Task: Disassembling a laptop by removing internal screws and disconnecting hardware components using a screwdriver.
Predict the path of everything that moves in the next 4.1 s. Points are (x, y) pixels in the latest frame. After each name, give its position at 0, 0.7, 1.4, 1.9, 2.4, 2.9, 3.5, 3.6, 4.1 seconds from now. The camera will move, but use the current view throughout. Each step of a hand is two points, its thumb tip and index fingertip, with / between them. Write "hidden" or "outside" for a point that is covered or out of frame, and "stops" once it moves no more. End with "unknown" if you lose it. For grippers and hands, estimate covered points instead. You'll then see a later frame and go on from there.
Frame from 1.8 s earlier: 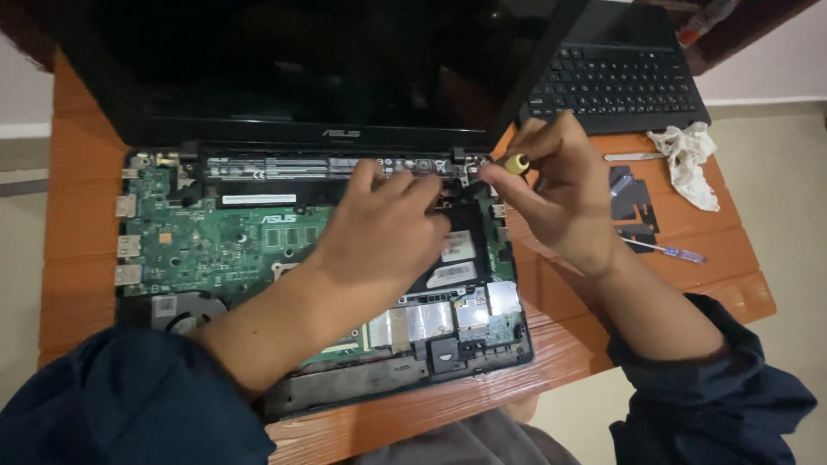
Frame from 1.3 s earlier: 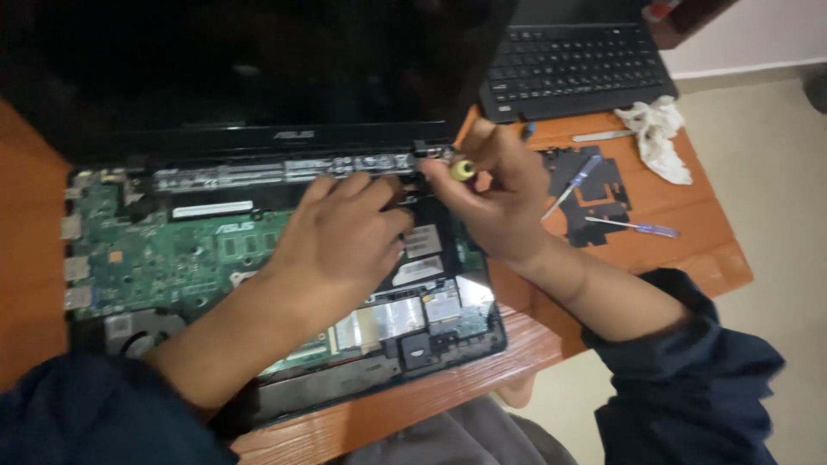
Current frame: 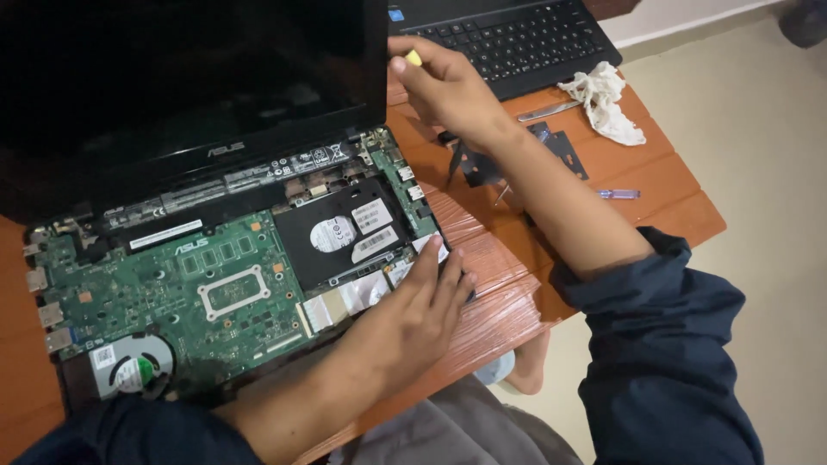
black screwdriver with yellow cap: (416, 65) (422, 53) (488, 123) (483, 127) (492, 113) (486, 112) (458, 235) (461, 250) (462, 270)
left hand: (447, 336)/(474, 290) (438, 325)/(476, 280) (433, 396)/(446, 334) (421, 427)/(444, 376) (365, 324)/(362, 263) (333, 320)/(349, 264) (352, 322)/(361, 267) (353, 320)/(362, 266) (339, 312)/(355, 269)
right hand: (398, 63)/(375, 49) (398, 52)/(390, 46) (473, 139)/(487, 149) (475, 146)/(474, 150) (484, 128)/(498, 135) (476, 130)/(492, 137) (429, 256)/(430, 248) (431, 261)/(435, 251) (441, 267)/(433, 255)

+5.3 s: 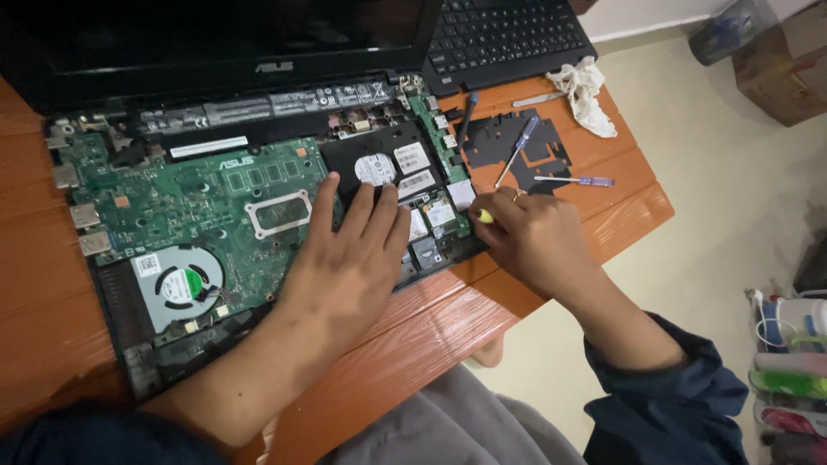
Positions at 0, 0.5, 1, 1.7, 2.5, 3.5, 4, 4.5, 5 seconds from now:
black screwdriver with yellow cap: (488, 218) (495, 228) (512, 222) (558, 188) (540, 193) (531, 190) (526, 186) (514, 169) (519, 185)
left hand: (394, 251)/(405, 207) (397, 252)/(405, 206) (398, 259)/(405, 205) (394, 253)/(401, 207) (395, 255)/(401, 206) (391, 250)/(402, 205) (389, 255)/(408, 202) (494, 213)/(485, 188) (495, 199)/(501, 187)
right hand: (481, 211)/(481, 212) (502, 218)/(477, 210) (502, 215)/(476, 212) (589, 166)/(549, 176) (537, 186)/(528, 190) (527, 184)/(520, 194) (498, 172)/(524, 196) (487, 153)/(504, 195) (525, 174)/(531, 129)

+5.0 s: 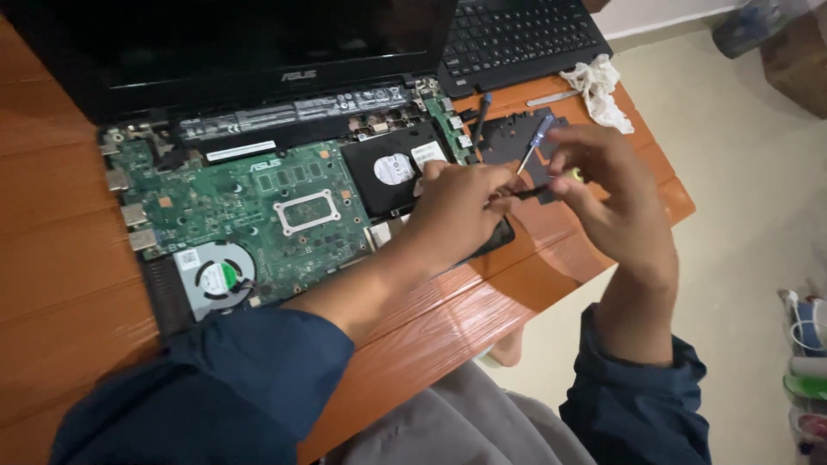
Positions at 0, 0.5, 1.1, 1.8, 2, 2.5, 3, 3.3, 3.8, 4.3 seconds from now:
black screwdriver with yellow cap: (540, 189) (529, 183) (526, 182) (528, 188) (530, 193) (530, 191) (530, 186) (535, 181) (523, 178) (512, 120)
left hand: (516, 203)/(521, 191) (498, 197)/(518, 189) (511, 200)/(513, 187) (490, 199)/(526, 184) (474, 205)/(517, 200) (516, 204)/(521, 189) (512, 203)/(526, 182) (526, 197)/(532, 174) (510, 189)/(526, 195) (532, 138)/(513, 146)
right hand: (546, 178)/(551, 134) (547, 173)/(550, 163) (556, 168)/(550, 146) (550, 154)/(586, 193) (554, 182)/(557, 170) (532, 159)/(572, 176) (549, 180)/(557, 169) (538, 176)/(576, 182) (611, 87)/(599, 96) (552, 104)/(535, 106)

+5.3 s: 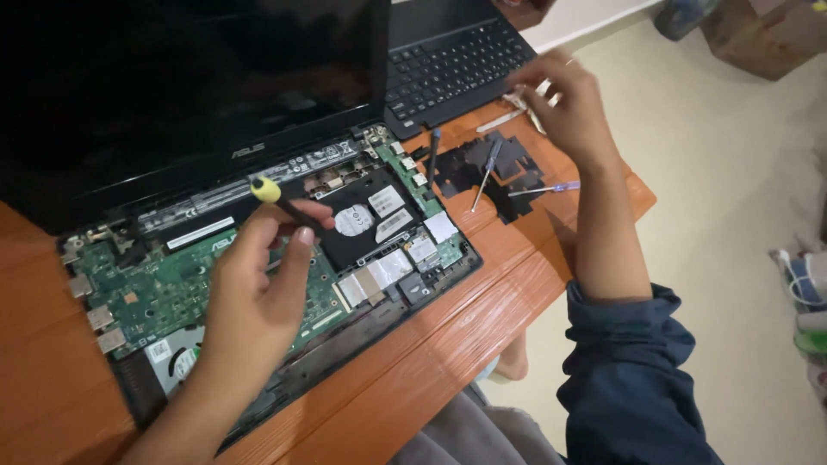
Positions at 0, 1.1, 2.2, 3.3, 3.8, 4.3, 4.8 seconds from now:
black screwdriver with yellow cap: (292, 211) (464, 213) (473, 208) stops
left hand: (306, 232)/(328, 217) (463, 225)/(472, 224) (459, 226)/(463, 225) (455, 224)/(460, 225) (454, 226)/(459, 227) (455, 228)/(460, 222) (464, 226)/(469, 217)
right hand: (523, 86)/(510, 84) (490, 109)/(481, 110) (483, 205)/(465, 195) (480, 200)/(467, 192) (480, 201)/(469, 194) (480, 200)/(465, 194) (471, 205)/(472, 189)

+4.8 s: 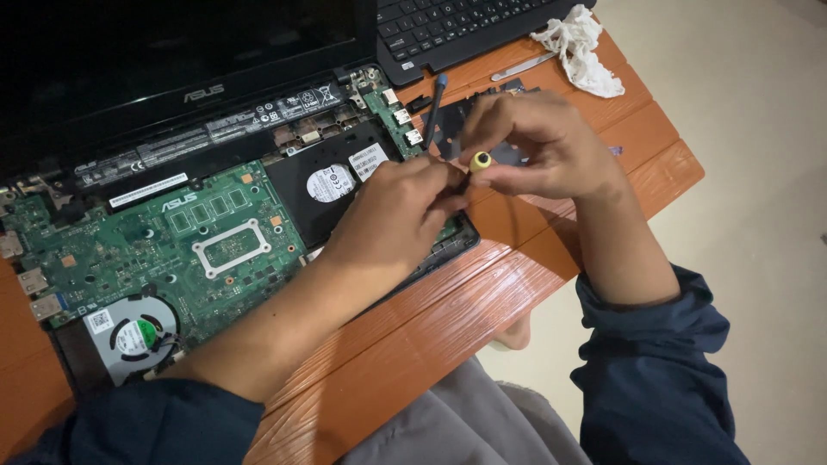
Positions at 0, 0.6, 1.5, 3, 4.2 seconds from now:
black screwdriver with yellow cap: (469, 174) (435, 143) (108, 205) (155, 256) (226, 171)
left hand: (459, 201)/(467, 190) (429, 174)/(449, 168) (128, 223)/(164, 209) (217, 276)/(173, 284) (261, 184)/(224, 205)
right hand: (464, 178)/(469, 157) (521, 54)/(516, 65) (483, 93)/(482, 88) (201, 265)/(222, 251) (279, 178)/(279, 171)

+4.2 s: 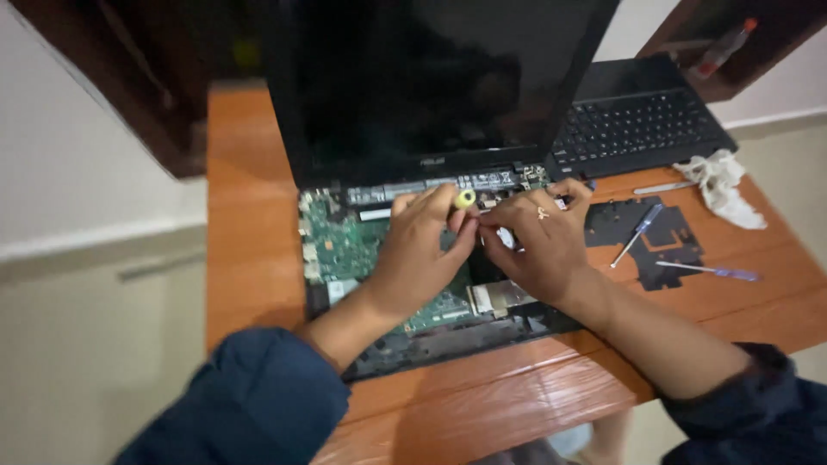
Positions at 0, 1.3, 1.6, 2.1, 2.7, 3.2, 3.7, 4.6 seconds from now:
black screwdriver with yellow cap: (461, 212) (451, 216) (449, 218) (447, 216) (451, 221) (452, 225) (450, 229) (430, 211)

